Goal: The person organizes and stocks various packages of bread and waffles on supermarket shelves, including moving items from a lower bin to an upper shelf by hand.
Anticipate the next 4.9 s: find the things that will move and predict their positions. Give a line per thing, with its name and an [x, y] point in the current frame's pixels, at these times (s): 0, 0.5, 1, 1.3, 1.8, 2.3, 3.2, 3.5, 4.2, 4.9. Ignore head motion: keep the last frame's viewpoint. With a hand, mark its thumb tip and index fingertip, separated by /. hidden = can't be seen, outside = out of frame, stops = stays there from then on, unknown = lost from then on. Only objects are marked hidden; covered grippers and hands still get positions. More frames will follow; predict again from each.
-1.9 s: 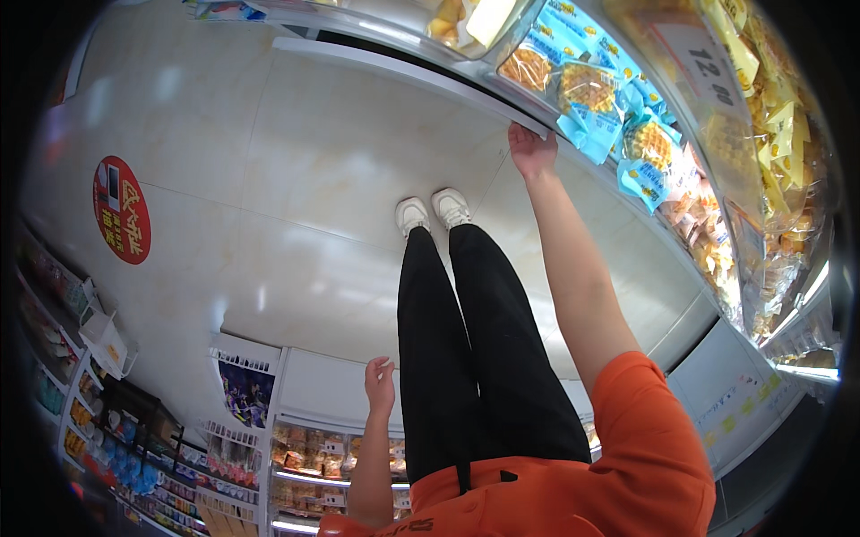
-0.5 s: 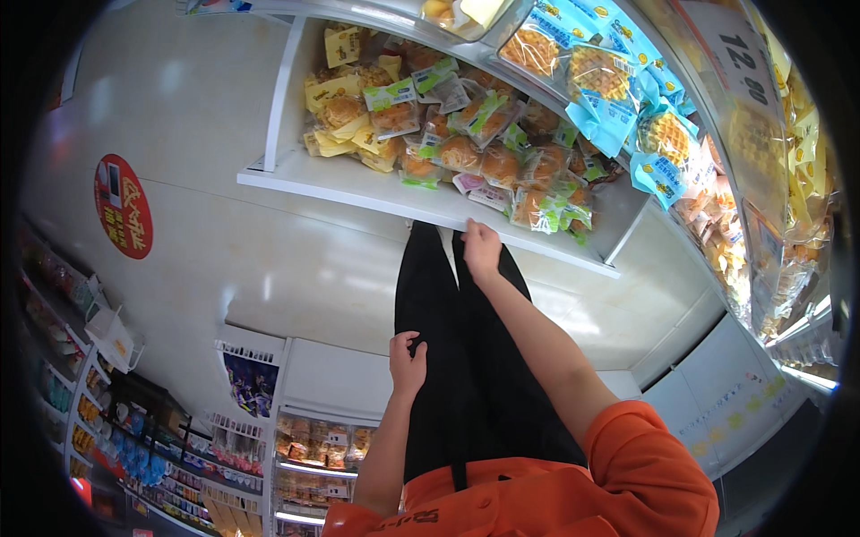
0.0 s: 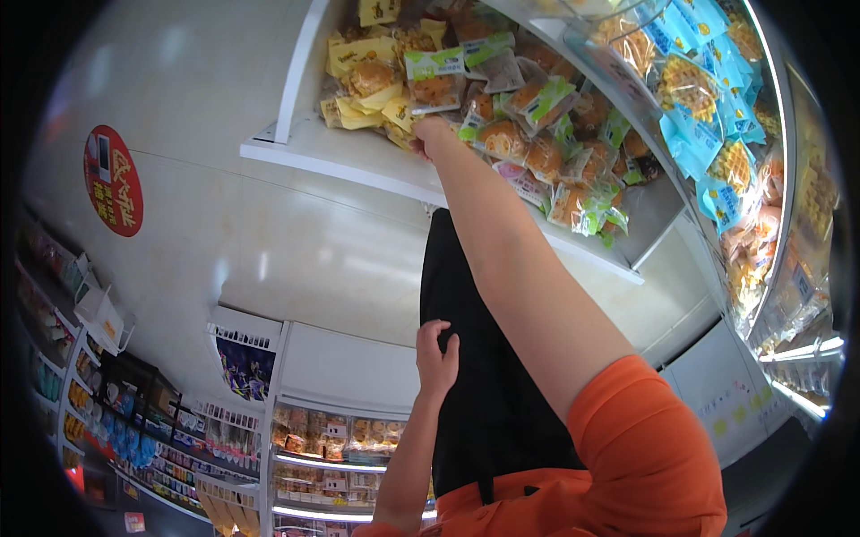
yellow waffle packet: [396, 121] [385, 147] [630, 247] [806, 316] hidden hidden hidden hidden hidden hidden
yellow waffle packet: [365, 74] [365, 74] [365, 74] [365, 74] [365, 74] [365, 74] [351, 95] [436, 117] hidden hidden
left hand: [452, 336]/[444, 326] [390, 247]/[363, 225] [575, 263]/[566, 200] [772, 392]/[794, 295] [480, 212]/[466, 162] [417, 173]/[368, 146] [430, 196]/[386, 154] [427, 193]/[390, 154] unknown
right hand: [411, 124]/[409, 135] [404, 183]/[403, 199] [627, 281]/[715, 185] [782, 320]/[802, 319] unknown

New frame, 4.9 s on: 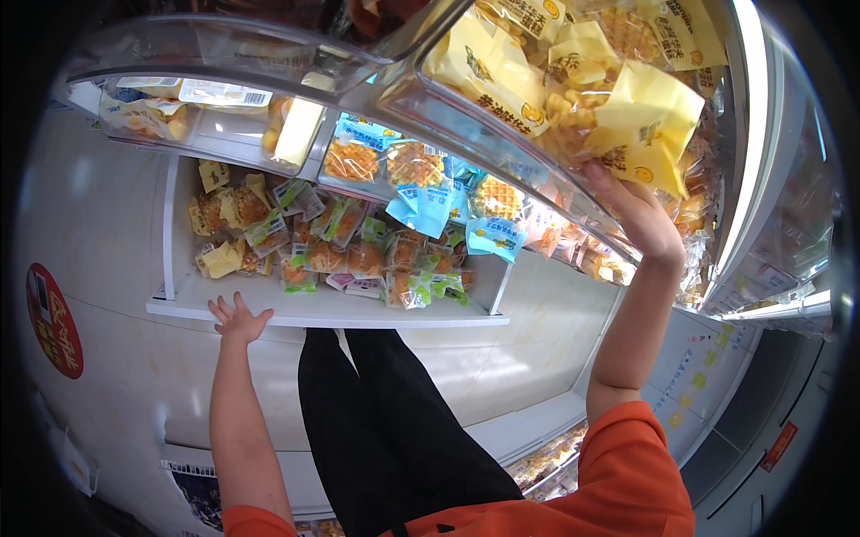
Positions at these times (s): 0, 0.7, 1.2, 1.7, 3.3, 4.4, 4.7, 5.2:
yellow waffle packet: [625, 124] [603, 147] [582, 130] [594, 148] hidden [596, 348] stops
yellow waffle packet: [246, 204] [246, 204] [246, 204] [246, 204] [246, 204] [283, 290] [714, 197] [677, 67]
left hand: [272, 314]/[234, 294] [273, 314]/[235, 294] [273, 315]/[235, 295] [276, 313]/[240, 292] [252, 295]/[239, 269] [248, 281]/[241, 262] stops
right hand: [590, 174]/[570, 159] [609, 169]/[604, 127] [566, 152]/[561, 105] [608, 125]/[585, 100] [659, 79]/[673, 43] [345, 268]/[356, 273] [658, 211]/[649, 212] [673, 86]/[671, 85]

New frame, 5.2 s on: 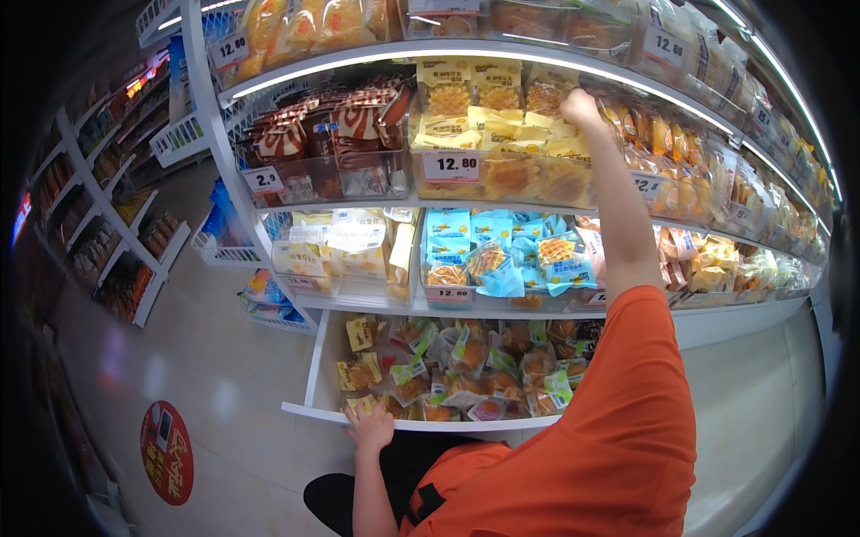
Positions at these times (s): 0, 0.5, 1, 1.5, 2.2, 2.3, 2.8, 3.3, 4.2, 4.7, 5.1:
yellow waffle packet: [359, 372] [359, 372] [357, 385] [411, 202] [448, 104] [451, 100] [440, 103] stops
yellow waffle packet: [360, 405] [360, 405] [360, 405] [360, 405] [360, 405] [360, 405] [360, 405] [362, 395] [409, 357] [412, 330] [412, 341]
left hand: [389, 416]/[382, 404] [394, 419]/[378, 407] [398, 424]/[383, 409] [394, 420]/[380, 409] [392, 417]/[379, 406] [395, 416]/[382, 404] [396, 417]/[382, 405] [395, 420]/[383, 409] [404, 354]/[377, 322] [387, 336]/[366, 318] [390, 340]/[374, 324]
right hand: [561, 104]/[566, 106] [371, 355]/[365, 348] [365, 382]/[364, 376] [444, 219]/[435, 215] [458, 106]/[473, 119] [458, 107]/[475, 111] [367, 382]/[359, 364] [365, 394]/[369, 390] [445, 346]/[429, 329] [450, 290]/[442, 274] [444, 304]/[442, 295]

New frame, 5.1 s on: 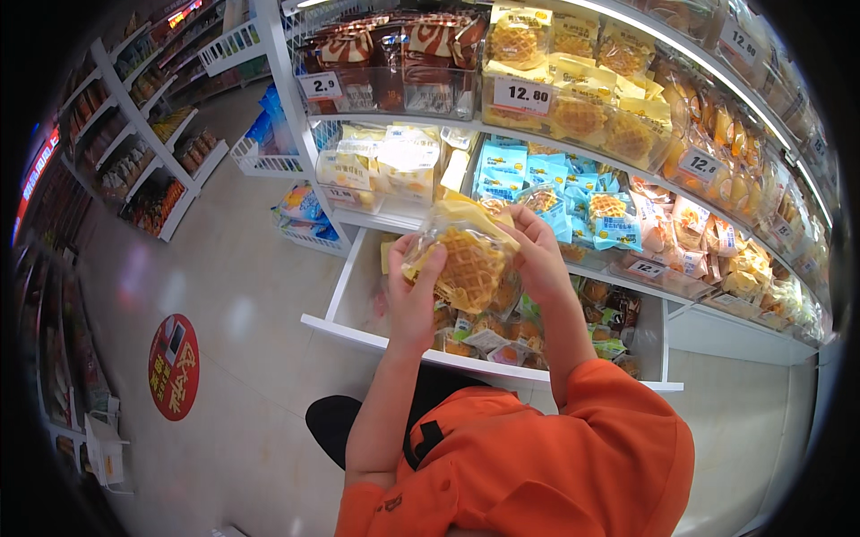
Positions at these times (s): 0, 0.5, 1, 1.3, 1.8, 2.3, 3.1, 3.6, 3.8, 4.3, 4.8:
yellow waffle packet: [464, 255] [462, 236] [458, 276] [450, 303] [553, 128] [579, 41] stops
yellow waffle packet: [390, 255] [390, 255] [390, 255] [390, 255] [390, 255] [390, 255] [390, 255] [395, 271] [391, 261] [620, 94] [636, 59]
left hand: [439, 251]/[422, 235] [416, 260]/[424, 257] [425, 280]/[413, 279] [419, 287]/[413, 278] [416, 284]/[402, 270] [409, 291]/[397, 272] [408, 338]/[407, 330] [411, 341]/[410, 331] [410, 341]/[412, 330] [402, 336]/[405, 326] [402, 334]/[404, 325]
right hand: [500, 226]/[498, 218] [505, 245]/[526, 250] [487, 265]/[499, 237] [504, 331]/[483, 216] [589, 128]/[591, 121] [565, 63]/[596, 40] [421, 270]/[415, 263] [404, 260]/[401, 257] [399, 255]/[404, 255] [670, 89]/[664, 92] [626, 55]/[660, 48]

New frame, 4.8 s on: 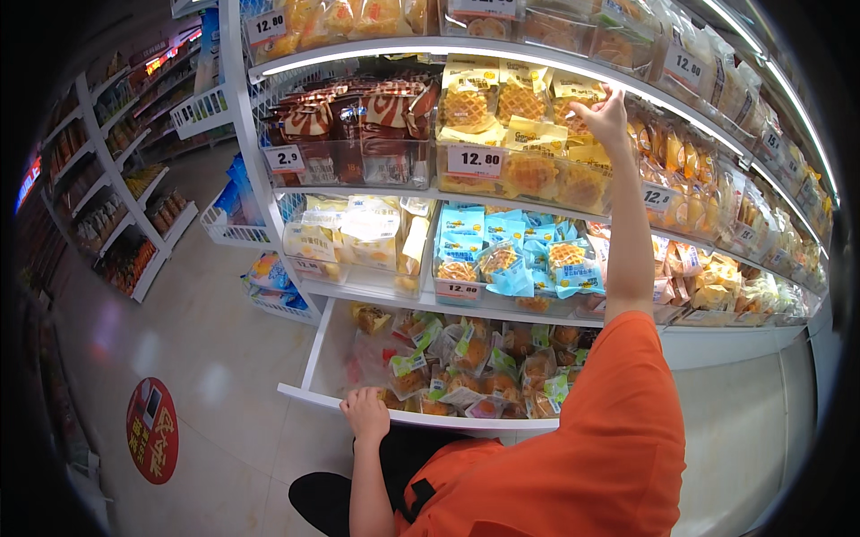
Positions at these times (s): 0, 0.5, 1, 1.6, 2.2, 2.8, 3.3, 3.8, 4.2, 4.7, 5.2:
yellow waffle packet: hidden hidden hidden [357, 333] [352, 342] [363, 353] [408, 363] [388, 369] [413, 316] [464, 96] [456, 107]
left hand: [377, 400]/[378, 391] [379, 403]/[380, 395] [386, 410]/[385, 406] [391, 407]/[382, 395] [340, 369]/[345, 340] [325, 395]/[327, 347] [420, 413]/[398, 364] [413, 391]/[394, 353] [425, 374]/[402, 337] [391, 391]/[370, 372] [383, 403]/[378, 394]
right hand: [570, 103]/[602, 89] [562, 159]/[573, 143] [378, 410]/[371, 407] [379, 336]/[387, 334] [399, 339]/[402, 304] [403, 303]/[401, 300] [398, 307]/[396, 306] [415, 388]/[403, 311] [416, 361]/[421, 281] [466, 98]/[480, 99] [478, 140]/[488, 120]

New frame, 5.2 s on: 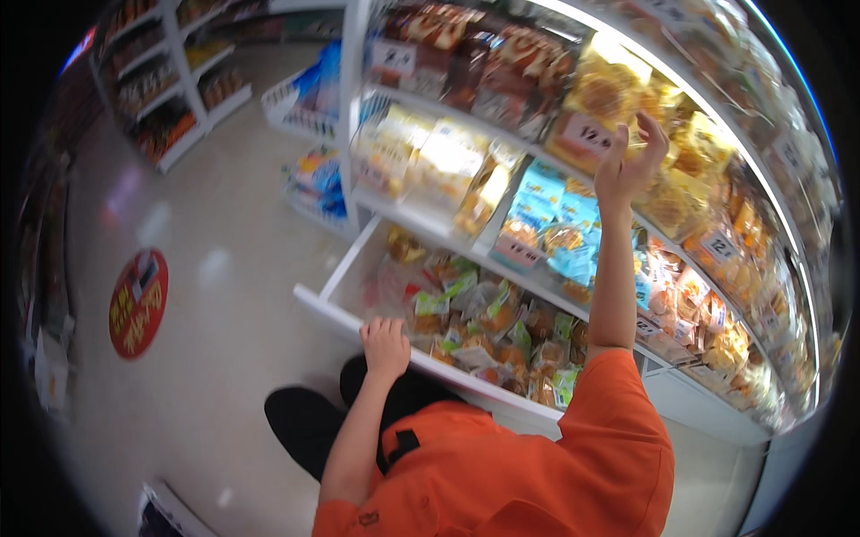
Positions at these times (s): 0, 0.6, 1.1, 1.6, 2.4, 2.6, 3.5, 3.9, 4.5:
yellow waffle packet: [404, 246] [404, 246] [402, 256] [374, 289] [393, 266] [377, 272] [388, 293] [433, 291] [639, 179]
left hand: [404, 336]/[402, 325] [416, 345]/[414, 330] [417, 336]/[403, 309] [393, 308]/[375, 282] [345, 323]/[351, 313] [331, 321]/[339, 315] [327, 328]/[349, 309] [388, 343]/[396, 352] [462, 340]/[453, 327]
right hand: [624, 127]/[640, 114] [424, 248]/[430, 245] [411, 272]/[418, 273] [397, 257]/[404, 231] [444, 214]/[428, 213] [432, 233]/[419, 230] [451, 228]/[434, 240] [495, 209]/[477, 210] [622, 204]/[646, 189]

